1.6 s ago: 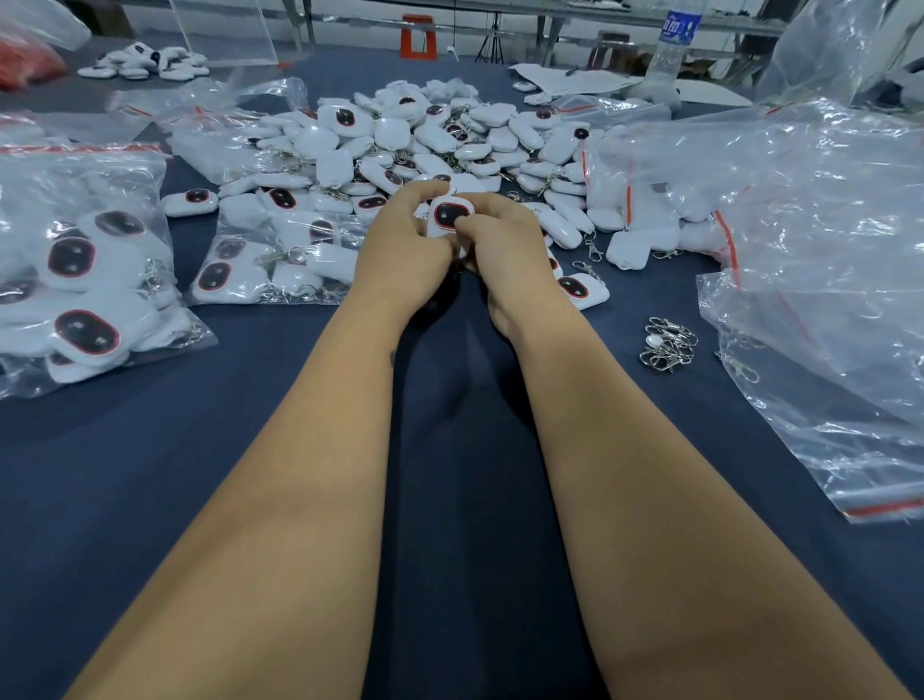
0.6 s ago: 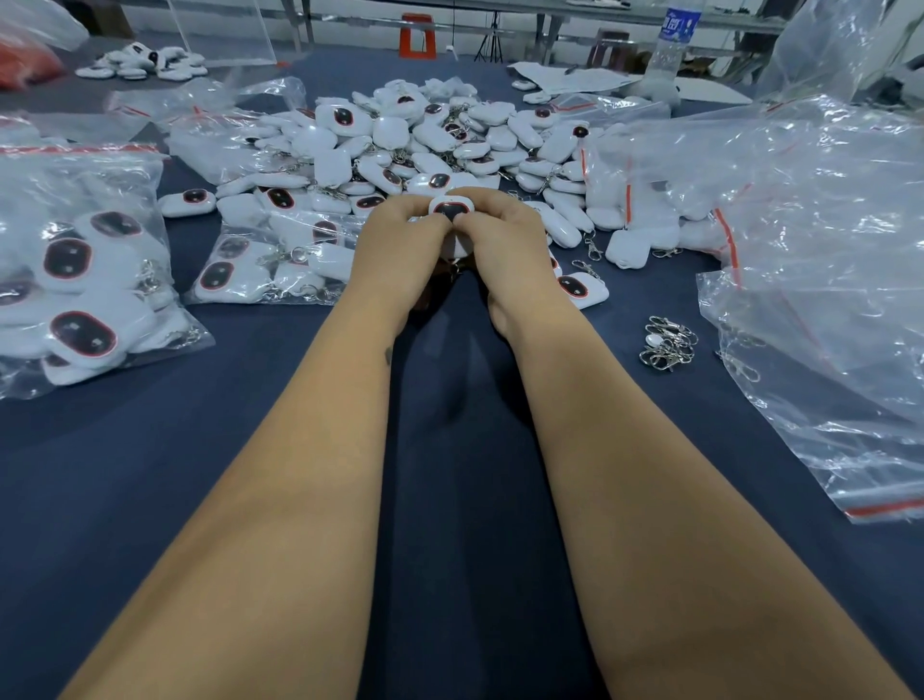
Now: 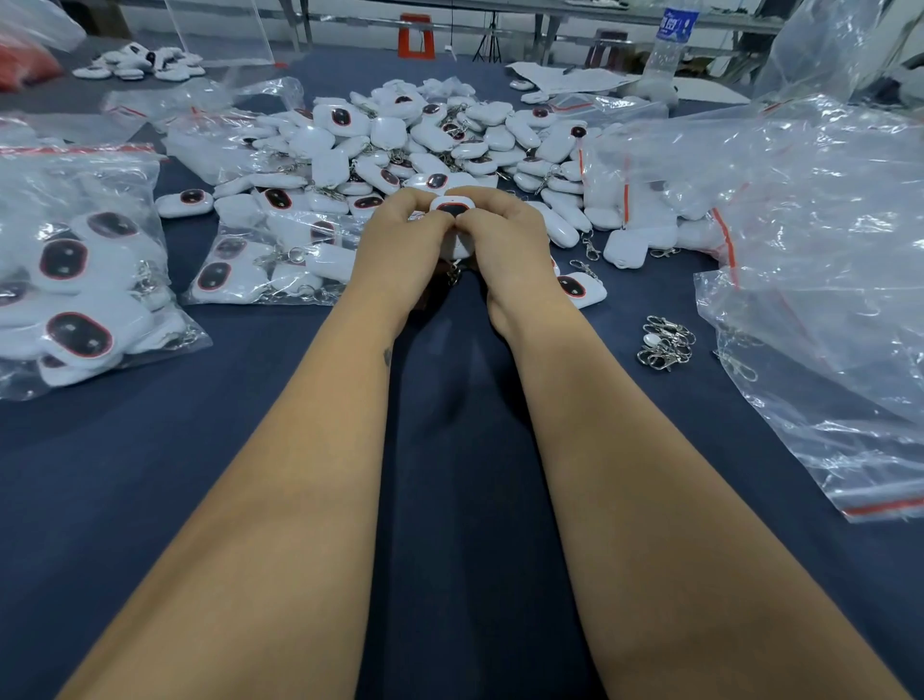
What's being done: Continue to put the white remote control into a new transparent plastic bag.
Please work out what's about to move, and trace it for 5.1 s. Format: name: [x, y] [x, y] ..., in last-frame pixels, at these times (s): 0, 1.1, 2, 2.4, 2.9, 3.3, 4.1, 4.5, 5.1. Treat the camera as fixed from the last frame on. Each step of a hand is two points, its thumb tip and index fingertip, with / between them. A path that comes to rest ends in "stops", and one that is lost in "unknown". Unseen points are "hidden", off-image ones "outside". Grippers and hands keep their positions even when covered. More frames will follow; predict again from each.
white remote control with keychain: [453, 218] [494, 183] [465, 185] [447, 200] [437, 184] hidden hidden hidden hidden
white remote control with keychain: hidden hidden hidden hidden hidden hidden [452, 248] [442, 214] [454, 211]
left hand: [456, 220]/[460, 215] [386, 200]/[405, 179] [411, 221]/[420, 230] [405, 190]/[418, 187] [418, 180]/[430, 181] [410, 177]/[418, 176] [396, 229]/[415, 194] [436, 216]/[434, 161] [442, 216]/[458, 195]
right hand: [457, 234]/[439, 206] [498, 187]/[498, 169] [462, 198]/[454, 185] [439, 202]/[446, 201] [425, 217]/[437, 198] [427, 222]/[407, 241] [454, 257]/[466, 264] [466, 212]/[453, 191] [445, 237]/[450, 208]

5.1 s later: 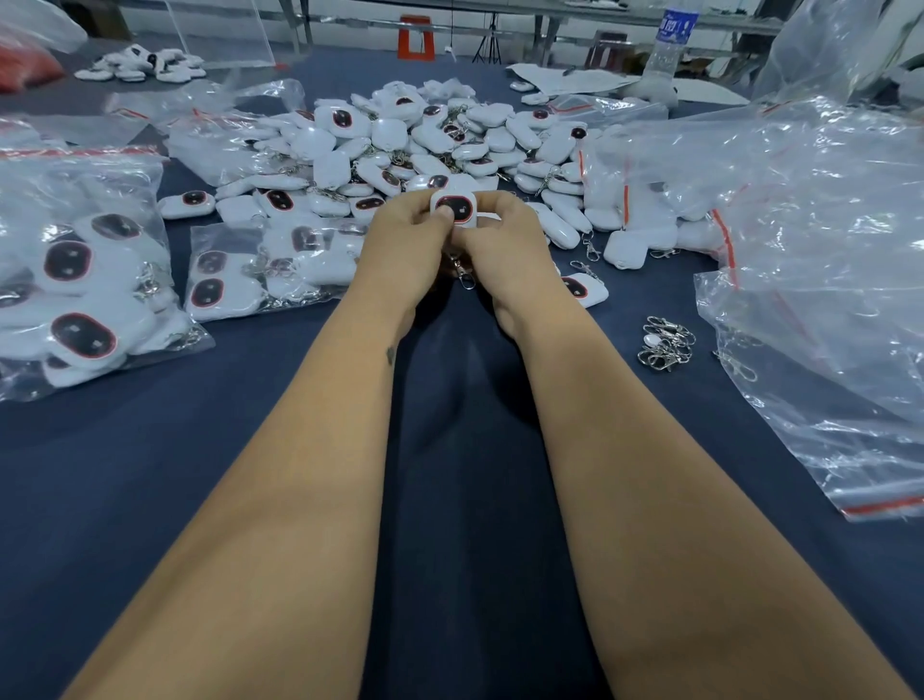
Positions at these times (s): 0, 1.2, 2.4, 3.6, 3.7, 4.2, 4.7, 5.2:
white remote control with keychain: [455, 212] [457, 216] [481, 206] [440, 208] [436, 203] hidden hidden hidden
left hand: [443, 217]/[459, 196] [442, 218]/[460, 194] [413, 214]/[431, 187] [401, 196]/[419, 172] [403, 191]/[423, 169] [407, 187]/[427, 169] [406, 250]/[425, 238] [434, 224]/[481, 193]
right hand: [446, 238]/[451, 209] [461, 230]/[452, 205] [497, 188]/[490, 199] [436, 232]/[425, 212] [425, 231]/[426, 213] [444, 221]/[436, 204] [487, 255]/[483, 236] [484, 236]/[493, 213]

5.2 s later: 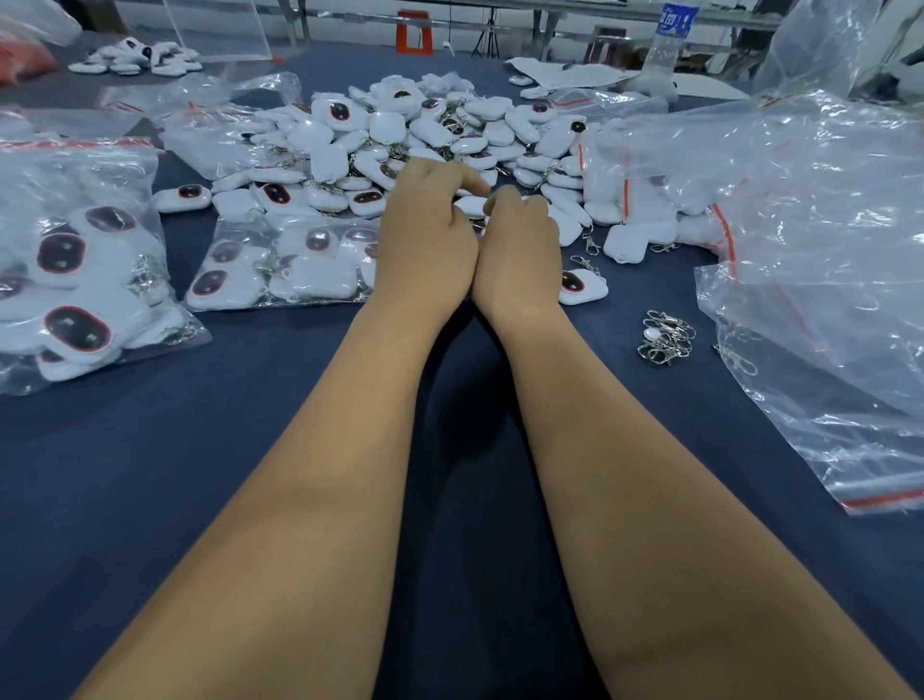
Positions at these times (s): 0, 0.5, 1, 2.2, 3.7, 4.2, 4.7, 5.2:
small clear zip bag with red seal: [296, 261] [296, 261] [296, 261] [296, 261] [296, 261] [271, 262] [284, 262] [284, 258]
white remote control with keychain: [472, 208] [469, 196] [465, 210] [452, 217] [447, 212] [483, 178] [456, 176] hidden
left hand: [433, 218]/[481, 186] [409, 224]/[422, 177] [450, 231]/[447, 197] [450, 233]/[459, 212] [438, 207]/[444, 198] [398, 214]/[392, 197] [393, 192]/[411, 157] [407, 171]/[432, 152]
right hand: [484, 229]/[492, 206] [454, 214]/[456, 198] [475, 237]/[472, 185] [454, 227]/[442, 203] [457, 230]/[444, 199] [471, 207]/[467, 201] [439, 204]/[443, 192] [424, 226]/[411, 198]

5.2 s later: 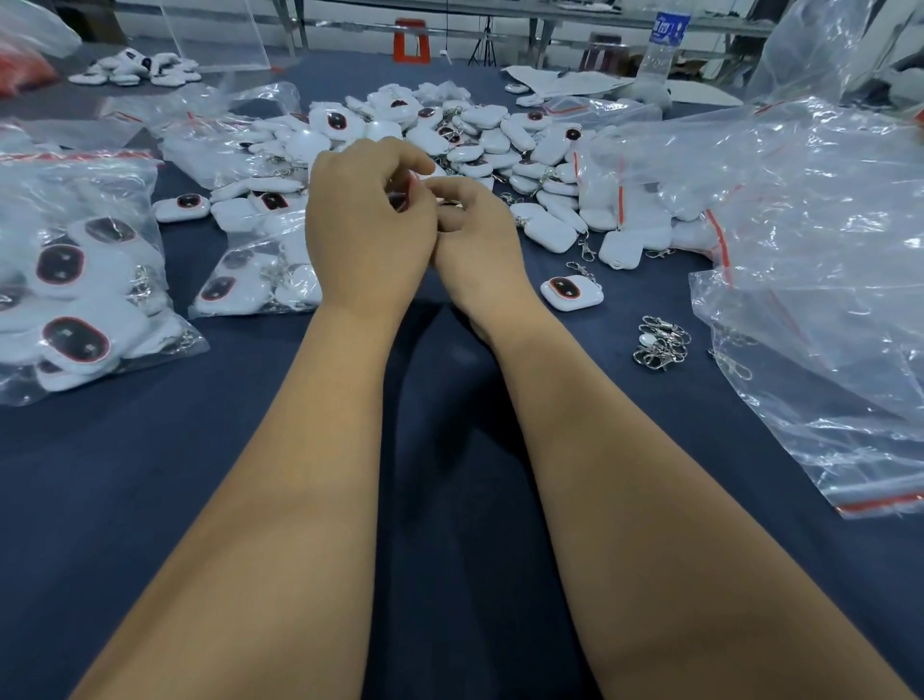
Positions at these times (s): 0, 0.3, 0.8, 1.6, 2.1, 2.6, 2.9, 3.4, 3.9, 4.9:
small clear zip bag with red seal: [282, 267] [275, 268] [263, 270] [288, 269] [288, 269] [288, 269] [288, 269] [288, 269] [288, 269] [260, 275]
white remote control with keychain: hidden hidden [463, 240] [453, 212] [462, 214] [458, 213] [460, 214] [460, 215] [456, 214] [474, 190]
left hand: [403, 181]/[428, 161] [396, 195]/[414, 179] [381, 201]/[387, 173] [432, 217]/[448, 194] [450, 197]/[470, 191] [445, 215]/[459, 189] [448, 213]/[464, 185] [450, 215]/[464, 187] [445, 219]/[458, 189] [385, 234]/[383, 240]
right hand: [421, 233]/[408, 206] [441, 235]/[416, 232] [478, 248]/[464, 215] [441, 242]/[433, 220] [457, 247]/[438, 217] [454, 229]/[439, 212] [461, 209]/[445, 208] [462, 212]/[444, 205] [449, 218]/[437, 205] [461, 200]/[482, 193]

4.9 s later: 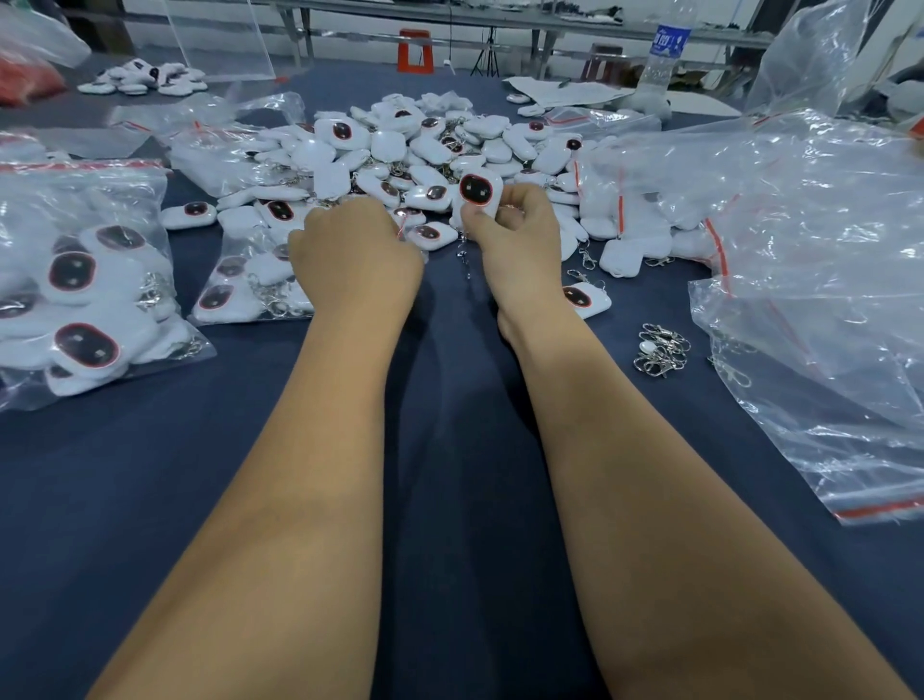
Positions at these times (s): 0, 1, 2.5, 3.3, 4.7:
small clear zip bag with red seal: [267, 280] [281, 273] [299, 274] stops
white remote control with keychain: hidden hidden [478, 222] [463, 236] [461, 231]
left hand: [389, 241]/[388, 247] [406, 184]/[423, 171] [491, 245]/[488, 233] [456, 260]/[480, 197] [449, 232]/[470, 217]
right hand: [464, 209]/[485, 202] [407, 235]/[407, 271] [484, 183]/[474, 209] [474, 229]/[471, 235] [469, 237]/[469, 244]

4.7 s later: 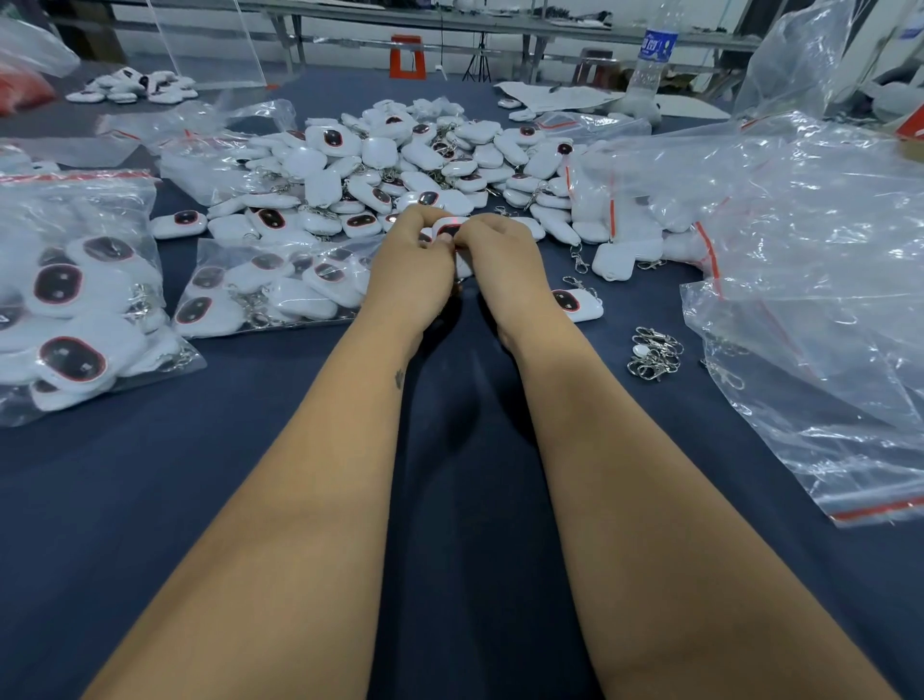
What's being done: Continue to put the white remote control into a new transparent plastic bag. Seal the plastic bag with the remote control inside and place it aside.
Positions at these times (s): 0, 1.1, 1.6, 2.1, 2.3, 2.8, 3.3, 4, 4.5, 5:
small clear zip bag with red seal: [289, 283] [264, 288] [276, 279] [427, 247] [472, 289] [450, 295] [440, 316] [443, 292] stops
white remote control with keychain: [452, 237] [451, 206] [464, 214] [476, 222] [529, 240] hidden hidden hidden hidden hidden
left hand: [440, 238]/[460, 223] [382, 227]/[397, 240] [389, 167]/[405, 177] [358, 215]/[383, 235] [379, 194]/[415, 237] [402, 198]/[439, 210] [420, 215]/[447, 223] [383, 204]/[388, 204] [377, 204]/[373, 206] [395, 209]/[396, 209]
right hand: [460, 243]/[460, 250] [449, 216]/[436, 211] [398, 216]/[392, 264] [490, 194]/[500, 189] [519, 209]/[526, 179] [483, 202]/[466, 221] [515, 178]/[490, 196] [478, 216]/[475, 215] [483, 228]/[486, 220] [479, 224]/[481, 221]

